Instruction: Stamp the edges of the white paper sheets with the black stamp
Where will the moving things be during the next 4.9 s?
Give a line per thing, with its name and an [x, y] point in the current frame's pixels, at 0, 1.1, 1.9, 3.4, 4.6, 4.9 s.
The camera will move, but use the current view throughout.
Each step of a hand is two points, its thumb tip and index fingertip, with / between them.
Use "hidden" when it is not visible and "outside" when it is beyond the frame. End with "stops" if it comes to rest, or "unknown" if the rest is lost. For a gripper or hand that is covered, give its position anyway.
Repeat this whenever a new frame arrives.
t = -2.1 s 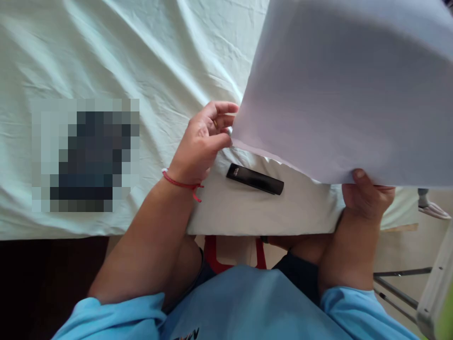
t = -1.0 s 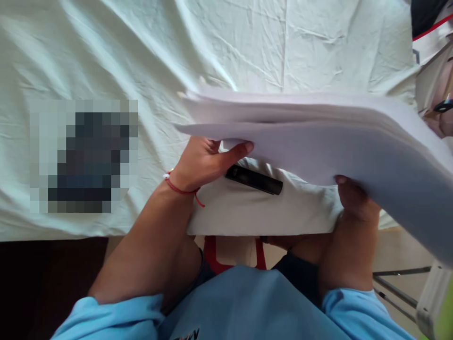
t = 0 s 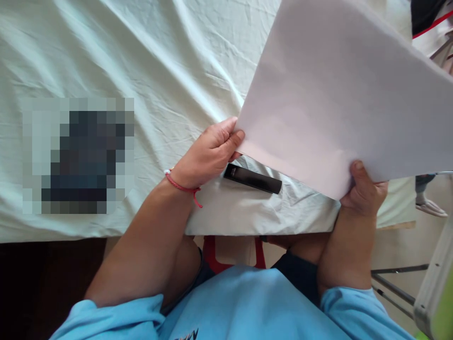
stack of white paper sheets: [340, 106] [337, 124] [334, 128] [331, 125] [331, 120] [332, 111]
black stapler-like stamp: [253, 178] [253, 178] [220, 138] [246, 189] stops
left hand: [258, 134]/[242, 147] [262, 185]/[269, 172] [211, 148]/[231, 134] [261, 155]/[246, 174] [262, 152]/[243, 154] [260, 145]/[242, 151]
right hand: [353, 162]/[364, 159] [346, 158]/[358, 152] [346, 161]/[356, 156] [354, 158]/[361, 157] stops

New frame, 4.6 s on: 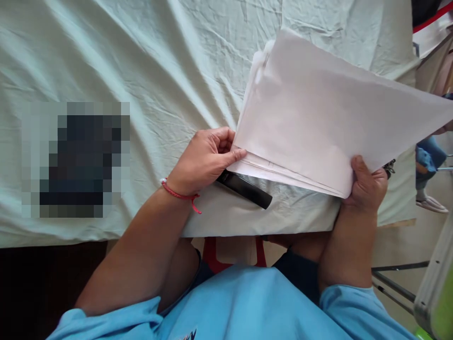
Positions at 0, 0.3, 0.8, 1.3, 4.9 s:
stack of white paper sheets: [329, 118] [330, 109] [331, 104] [331, 102] hidden

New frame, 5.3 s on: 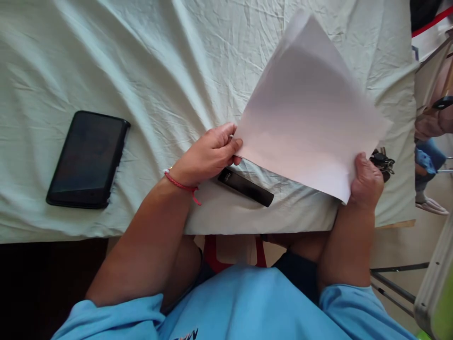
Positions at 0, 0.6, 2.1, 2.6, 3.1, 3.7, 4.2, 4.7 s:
stack of white paper sheets: [311, 115] [323, 118] hidden [330, 124] [333, 124] [328, 130] [332, 118] [326, 121]
black stapler-like stamp: [246, 187] [246, 187] [235, 153] [214, 136] [223, 149] [226, 149] [240, 187] [240, 187]
left hand: [249, 145]/[239, 148] [256, 144]/[240, 145] [233, 161]/[250, 150] [218, 143]/[228, 126] [240, 144]/[241, 147] [245, 148]/[240, 154] unknown
right hand: [359, 150]/[355, 158] [350, 158]/[354, 154] unknown

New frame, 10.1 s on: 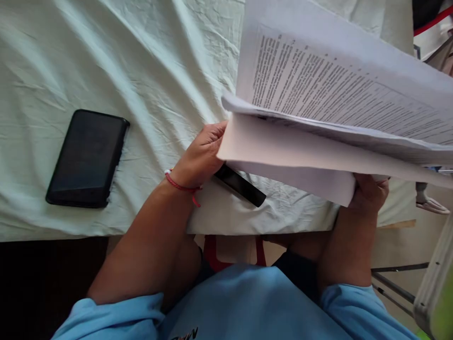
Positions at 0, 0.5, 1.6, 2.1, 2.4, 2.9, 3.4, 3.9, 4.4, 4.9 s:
stack of white paper sheets: [329, 123] [325, 132] [332, 106] [333, 103] [338, 108] [343, 109] [326, 127] [323, 135] [326, 126] [325, 131]
black stapler-like stamp: [240, 184] [240, 184] [240, 184] [240, 184] [240, 184] [233, 165] [212, 139] [213, 139] [220, 141] [224, 145]
right hand: [360, 164]/[364, 163] [357, 154]/[354, 156] [366, 156]/[365, 152] [351, 157]/[357, 154] [352, 156]/[361, 151] [355, 155]/[363, 153] [344, 157]/[353, 155] [342, 159]/[347, 156] [345, 158]/[353, 156] [344, 157]/[349, 154]

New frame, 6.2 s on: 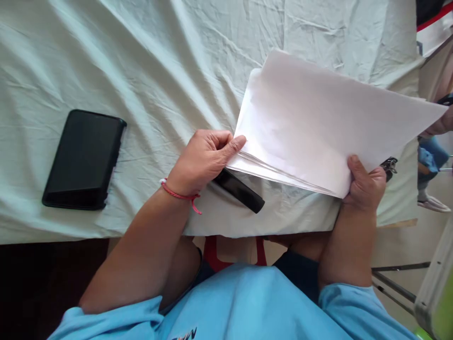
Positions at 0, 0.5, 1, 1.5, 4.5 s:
stack of white paper sheets: [324, 123] [334, 106] [329, 109] [329, 111] [338, 136]
left hand: [254, 141]/[228, 159] [271, 150]/[242, 157] [251, 118]/[229, 146] [244, 119]/[230, 142] [252, 125]/[243, 134]
right hand: [350, 155]/[354, 154] [360, 155]/[367, 151] [357, 156]/[363, 153] [355, 157]/[360, 153] [352, 160]/[361, 155]

